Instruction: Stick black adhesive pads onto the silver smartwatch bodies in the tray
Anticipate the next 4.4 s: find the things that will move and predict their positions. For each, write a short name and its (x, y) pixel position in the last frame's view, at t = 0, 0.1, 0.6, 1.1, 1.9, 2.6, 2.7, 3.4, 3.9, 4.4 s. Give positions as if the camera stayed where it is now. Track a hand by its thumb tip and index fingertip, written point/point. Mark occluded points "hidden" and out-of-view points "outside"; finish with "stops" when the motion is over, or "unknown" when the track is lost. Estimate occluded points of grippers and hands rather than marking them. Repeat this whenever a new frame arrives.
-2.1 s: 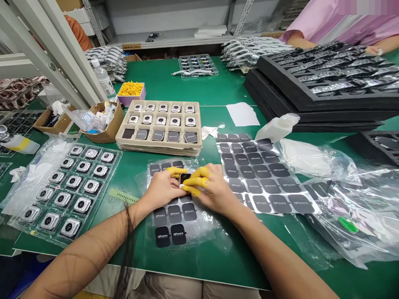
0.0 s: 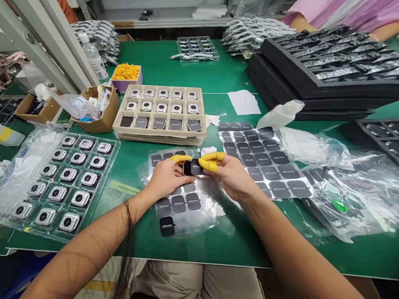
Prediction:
silver smartwatch body: (189, 168) (190, 169) (191, 169) (190, 168) (152, 128) (140, 115) (139, 114) (130, 104) stops
silver smartwatch body: (131, 106) (131, 106) (131, 106) (131, 106) (131, 106) (155, 133) (158, 137) (187, 169) (183, 162) (185, 166)
black adhesive pad: (196, 167) (195, 169) (193, 169) (191, 168) (151, 128) (140, 116) (139, 114) (130, 104) stops
small white wiping cloth: (209, 152) (209, 152) (209, 152) (209, 152) (209, 152) (209, 152) (209, 152) (209, 152) (208, 154) (188, 166)
left hand: (197, 182)/(192, 161) (197, 181)/(193, 162) (195, 180)/(194, 163) (197, 180)/(192, 163) (155, 136)/(149, 118) (127, 112)/(124, 102) unknown
right hand: (201, 163)/(203, 161) (197, 162)/(199, 161) (194, 164)/(197, 162) (194, 164)/(197, 161) (178, 184)/(173, 170) (179, 183)/(173, 171) (182, 180)/(175, 171) (193, 167)/(190, 164) (210, 156)/(211, 149) (189, 165)/(185, 163)

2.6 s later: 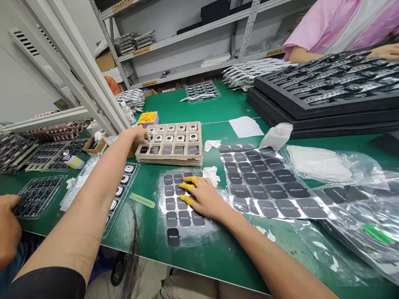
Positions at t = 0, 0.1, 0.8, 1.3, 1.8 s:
silver smartwatch body: (153, 146) (153, 145) (148, 139) stops
silver smartwatch body: (165, 156) (167, 159) (189, 184) stops
black adhesive pad: (153, 146) (153, 145) (148, 139) stops
small white wiping cloth: (211, 175) (211, 175) (211, 175) (209, 173) (190, 182)
right hand: (183, 196)/(179, 187) (184, 193)/(180, 186) (191, 182)/(189, 180) (210, 174)/(211, 169) (189, 181)/(187, 179)

